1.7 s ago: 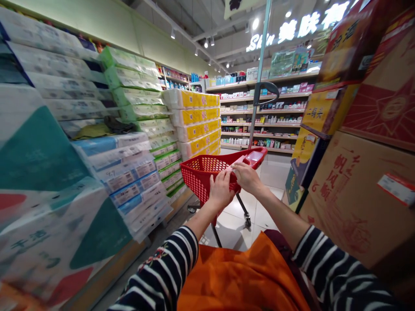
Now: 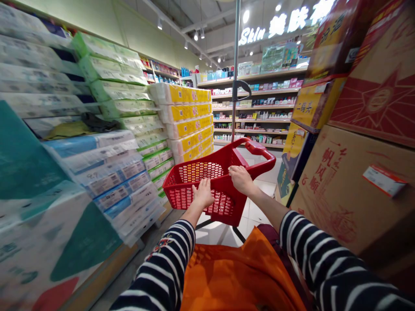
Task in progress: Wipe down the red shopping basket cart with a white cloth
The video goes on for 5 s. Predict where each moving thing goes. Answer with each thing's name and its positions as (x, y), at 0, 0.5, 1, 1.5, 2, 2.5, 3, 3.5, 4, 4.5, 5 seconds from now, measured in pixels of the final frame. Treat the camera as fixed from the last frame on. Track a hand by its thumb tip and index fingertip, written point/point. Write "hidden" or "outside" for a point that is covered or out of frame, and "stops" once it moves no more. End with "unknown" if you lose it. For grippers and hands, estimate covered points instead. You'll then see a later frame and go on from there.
red shopping basket cart: (214, 180) (215, 181) (212, 183) (210, 184) (208, 183) (209, 183) (207, 183) (206, 181) (206, 180) (205, 182) (203, 181)
white cloth: (230, 170) (222, 174) (215, 178) (210, 179) (207, 186) (174, 193) (167, 195) (207, 180) (216, 182) (235, 168) (245, 162)
left hand: (211, 198)/(211, 179) (202, 201)/(199, 184) (201, 203)/(197, 185) (187, 205)/(184, 188) (206, 189)/(205, 179) (173, 194)/(176, 187) (164, 196)/(167, 190) (209, 189)/(207, 173) (201, 198)/(198, 185) (199, 198)/(198, 184) (196, 197)/(196, 182)
right hand: (233, 174)/(229, 173) (224, 178)/(221, 177) (218, 181)/(214, 179) (213, 182)/(210, 182) (212, 184)/(210, 172) (214, 189)/(211, 180) (215, 190)/(211, 180) (209, 192)/(206, 177) (216, 183)/(213, 180) (237, 173)/(234, 168) (249, 167)/(243, 162)

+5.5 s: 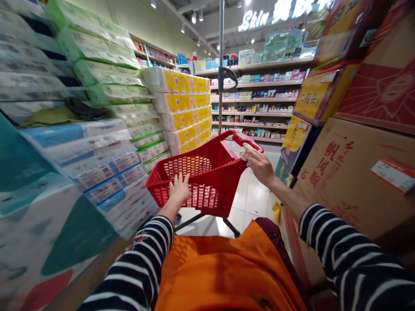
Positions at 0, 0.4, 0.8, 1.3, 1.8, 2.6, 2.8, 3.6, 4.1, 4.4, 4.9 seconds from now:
red shopping basket cart: (200, 173) (201, 174) (202, 173) (203, 173) (203, 174) (205, 174) (206, 172) (207, 167) (206, 168) (206, 167) (203, 169)
white cloth: (246, 153) (223, 181) (223, 188) (230, 180) (221, 183) (203, 197) (189, 180) (172, 188) (156, 181) (173, 194) (191, 193)
left hand: (187, 192)/(187, 174) (199, 190)/(203, 174) (227, 188)/(227, 186) (208, 197)/(207, 187) (186, 198)/(183, 183) (182, 220)/(180, 202) (180, 218)/(177, 201) (164, 221)/(160, 204) (161, 224)/(158, 207) (167, 222)/(164, 204) (181, 215)/(178, 198)
right hand: (249, 161)/(243, 157) (227, 190)/(222, 189) (223, 195)/(220, 182) (234, 182)/(225, 179) (225, 183)/(216, 179) (206, 204)/(199, 203) (193, 190)/(184, 188) (175, 200)/(168, 197) (157, 194)/(152, 192) (175, 206)/(169, 204) (193, 204)/(188, 201)

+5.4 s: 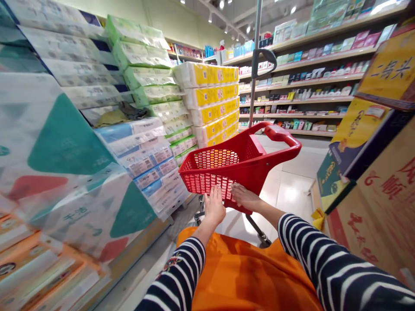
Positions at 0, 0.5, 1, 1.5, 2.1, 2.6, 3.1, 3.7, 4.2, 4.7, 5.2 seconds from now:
white cloth: (234, 187) (244, 187) (255, 183) (283, 138) (272, 154) (254, 161) (234, 174) (236, 179) (232, 184) (227, 189) (244, 187)
left hand: (221, 205)/(220, 187) (231, 204)/(230, 186) (237, 196)/(236, 179) (215, 180)/(212, 166) (214, 185)/(210, 170) (211, 190)/(205, 175) (214, 199)/(213, 181) (216, 203)/(214, 184) (228, 204)/(228, 184) (221, 202)/(220, 185) (221, 202)/(221, 184)
right hand: (235, 200)/(228, 194) (245, 197)/(240, 193) (256, 192)/(249, 188) (283, 139)/(281, 129) (271, 153)/(267, 149) (252, 163)/(254, 159) (235, 177)/(231, 173) (235, 180)/(234, 181) unknown

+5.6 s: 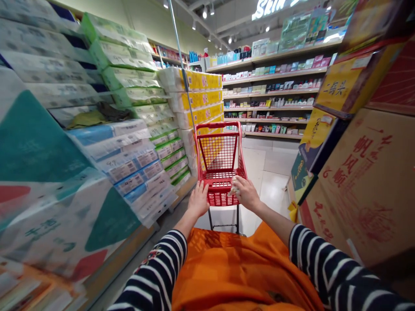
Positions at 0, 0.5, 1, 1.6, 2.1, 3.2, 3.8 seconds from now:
white cloth: (234, 187) (223, 190) (227, 184) (230, 186) (235, 187) (236, 185) (241, 184)
right hand: (236, 192)/(231, 185) (227, 193)/(221, 186) (225, 193)/(223, 182) (229, 189)/(226, 182) (236, 189)/(232, 184) (236, 188)/(233, 181) (240, 186)/(237, 178)

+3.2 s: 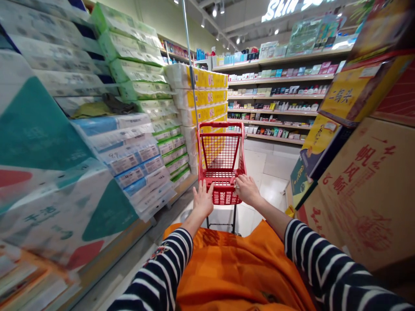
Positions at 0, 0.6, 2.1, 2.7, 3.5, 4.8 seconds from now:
red shopping basket cart: (222, 166) (224, 166) (231, 162) (229, 166) (225, 167) (225, 169)
white cloth: (236, 185) (241, 185) hidden hidden (226, 191) (253, 195)
left hand: (210, 201)/(212, 184) (210, 200)/(211, 184) (216, 194)/(218, 178) (217, 201)/(217, 185) (210, 203)/(211, 187) (228, 192)/(232, 176)
right hand: (236, 189)/(234, 181) (240, 187)/(238, 179) (220, 187)/(220, 180) (234, 187)/(232, 180) (227, 194)/(223, 186) (256, 196)/(249, 188)

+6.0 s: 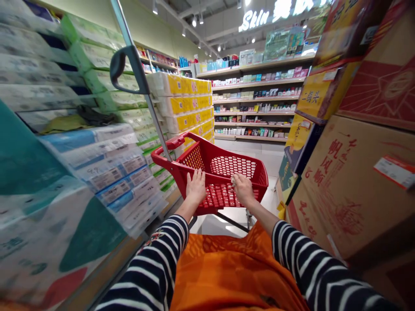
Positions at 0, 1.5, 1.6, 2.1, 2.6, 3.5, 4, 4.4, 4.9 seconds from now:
white cloth: (233, 181) (238, 178) (238, 178) (223, 177) (186, 174) (209, 177) (225, 179) (211, 176) (166, 178)
left hand: (203, 187)/(204, 172) (192, 185)/(194, 170) (194, 185)/(195, 170) (188, 186)/(188, 169) (174, 184)/(172, 166) (173, 181)/(171, 164) (185, 184)/(188, 168) (198, 191)/(199, 175) (172, 206)/(164, 190)
right hand: (237, 183)/(233, 175) (239, 180)/(237, 173) (239, 178)/(237, 172) (224, 179)/(222, 171) (188, 177)/(184, 167) (210, 179)/(206, 170) (227, 181)/(224, 172) (214, 179)/(209, 170) (170, 185)/(162, 185)

